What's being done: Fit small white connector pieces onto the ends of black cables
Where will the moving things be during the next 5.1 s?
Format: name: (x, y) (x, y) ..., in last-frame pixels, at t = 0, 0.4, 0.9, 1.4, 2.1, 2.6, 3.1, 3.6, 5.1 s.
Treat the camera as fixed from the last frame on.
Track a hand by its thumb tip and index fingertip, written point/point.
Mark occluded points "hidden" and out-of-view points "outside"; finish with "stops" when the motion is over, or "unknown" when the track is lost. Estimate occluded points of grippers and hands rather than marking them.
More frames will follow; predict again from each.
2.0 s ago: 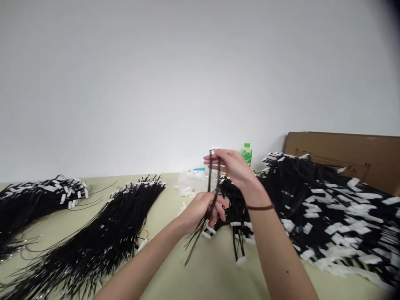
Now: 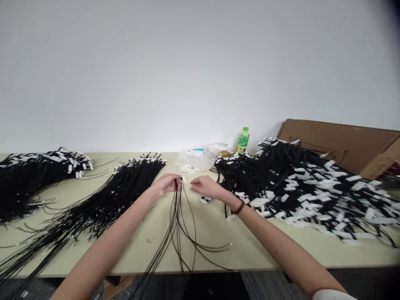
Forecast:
small bunch of black cables: (177, 221) (187, 230) (186, 229) (188, 231) (189, 227) (190, 229) stops
left hand: (183, 177)/(182, 178) (188, 190)/(188, 195) (190, 189)/(189, 196) (190, 190)/(188, 196) (190, 186)/(190, 190) (191, 187)/(191, 192) stops
right hand: (190, 190)/(193, 195) (198, 192)/(197, 193) (196, 189)/(195, 189) (196, 191)/(194, 191) (194, 194)/(190, 193) stops

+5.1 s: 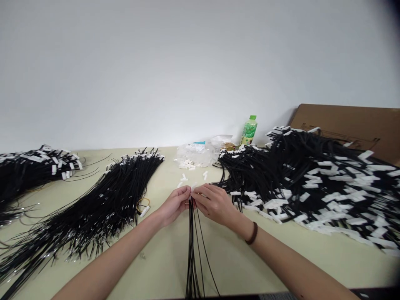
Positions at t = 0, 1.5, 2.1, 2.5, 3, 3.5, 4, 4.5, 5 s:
left hand: (192, 189)/(193, 194) (193, 190)/(195, 197) (193, 191)/(194, 197) (194, 191)/(193, 198) (195, 193)/(195, 198) (195, 193)/(196, 198) (197, 194)/(198, 198) stops
right hand: (196, 199)/(192, 197) (195, 201)/(192, 200) (195, 202)/(193, 202) (195, 202)/(194, 203) (194, 204)/(194, 204) (194, 205)/(193, 205) (194, 205)/(193, 205) (194, 206)/(193, 206) (196, 207)/(194, 208)

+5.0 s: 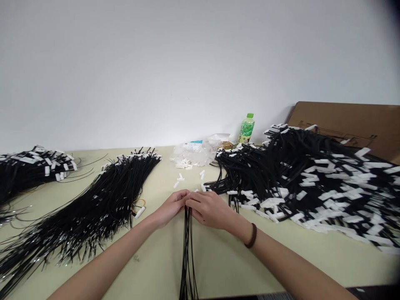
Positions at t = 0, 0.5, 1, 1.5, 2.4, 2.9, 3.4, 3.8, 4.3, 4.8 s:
small bunch of black cables: (188, 245) (187, 245) (187, 245) (186, 242) (182, 236) (183, 235) (182, 231) (181, 227) (182, 228) (185, 227)
white connector piece: hidden hidden hidden (190, 189) (181, 182) (181, 182) (179, 181) (178, 179) (179, 180) (185, 183)
left hand: (194, 196)/(194, 201) (195, 197)/(195, 201) (194, 196)/(195, 202) (191, 192)/(189, 198) (181, 184)/(183, 187) (182, 185)/(183, 189) (179, 183)/(180, 187) (178, 182)/(179, 186) (180, 184)/(181, 187) (183, 186)/(184, 191)
right hand: (192, 208)/(190, 209) (192, 208)/(190, 209) (192, 208)/(190, 209) (190, 205)/(188, 205) (195, 196)/(186, 192) (218, 168)/(213, 174) (252, 153)/(249, 159) (262, 148)/(256, 152) (196, 192)/(190, 192) (194, 194)/(190, 193)

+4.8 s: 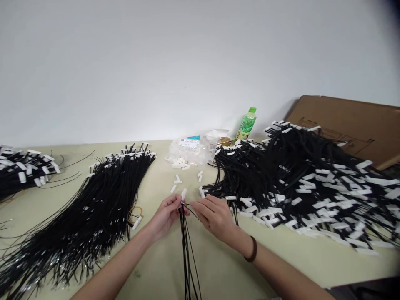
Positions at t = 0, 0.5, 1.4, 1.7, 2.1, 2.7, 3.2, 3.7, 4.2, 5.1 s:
small bunch of black cables: (186, 246) (181, 247) (184, 248) (184, 249) (185, 250) (185, 243) (188, 237) (191, 239) stops
white connector piece: (184, 193) (177, 188) (183, 194) (184, 194) (186, 195) (180, 189) (178, 188) (186, 194) (188, 195) (190, 198)
left hand: (182, 198)/(183, 202) (177, 195)/(177, 199) (183, 199)/(182, 206) (184, 200)/(183, 205) (185, 200)/(184, 206) (179, 192)/(182, 197) (178, 192)/(180, 195) (185, 197)/(187, 201) (187, 199)/(189, 205) (190, 201)/(190, 208)
right hand: (195, 209)/(190, 207) (196, 209)/(190, 207) (192, 209)/(190, 208) (192, 208)/(191, 209) (193, 209)/(192, 209) (196, 205)/(195, 206) (197, 205)/(193, 205) (198, 203)/(194, 203) (200, 200)/(198, 201) (200, 201)/(198, 203)

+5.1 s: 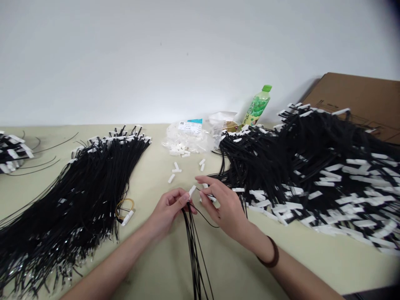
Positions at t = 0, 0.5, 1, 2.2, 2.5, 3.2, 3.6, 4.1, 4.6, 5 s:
small bunch of black cables: (193, 244) (193, 248) (192, 247) (188, 241) (186, 240) (171, 240) (164, 238) (170, 237) stops
white connector piece: (192, 191) (192, 190) (186, 185) (180, 180) (179, 179) (174, 178) stops
left hand: (191, 195)/(191, 204) (191, 195)/(192, 204) (185, 190)/(186, 196) (179, 184)/(181, 192) (177, 184)/(179, 191) (175, 186)/(174, 189) (175, 185)/(174, 188) (173, 182)/(174, 186) stops
right hand: (204, 195)/(201, 198) (204, 194)/(200, 195) (195, 210)/(186, 210) (220, 193)/(218, 194) (206, 211)/(202, 212) (196, 213)/(191, 210) (202, 202)/(194, 204) (208, 196)/(197, 193) (206, 199)/(195, 197) (203, 201)/(194, 200)

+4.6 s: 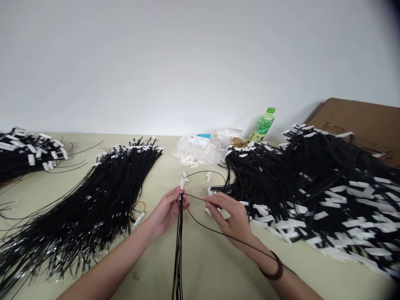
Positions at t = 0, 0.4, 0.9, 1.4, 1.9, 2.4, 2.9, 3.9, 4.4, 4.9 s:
small bunch of black cables: (179, 238) (181, 237) (182, 237) (182, 237) (183, 237) (178, 239) (176, 248) (158, 231) (152, 202) hidden
white connector piece: (182, 183) (182, 185) (183, 185) (184, 186) (184, 186) (178, 181) (177, 202) (137, 266) stops
large bundle of metal-tipped black cables: (97, 210) (97, 210) (97, 210) (97, 210) (97, 210) (97, 210) (97, 210) (90, 209) (86, 209) (97, 203)
left hand: (182, 187)/(183, 193) (182, 188)/(184, 193) (184, 189)/(186, 194) (184, 189)/(186, 194) (184, 191)/(185, 194) (177, 184)/(178, 190) (173, 180)/(175, 181) (139, 179)/(119, 160) (104, 163)/(109, 158) (146, 180)/(140, 169)
right hand: (211, 205)/(202, 202) (209, 206)/(201, 205) (208, 208)/(199, 206) (209, 209)/(199, 205) (208, 208)/(199, 205) (218, 200)/(213, 185) (209, 217)/(198, 214) (146, 240)/(155, 210) (140, 210)/(149, 190) (153, 210)/(140, 211)

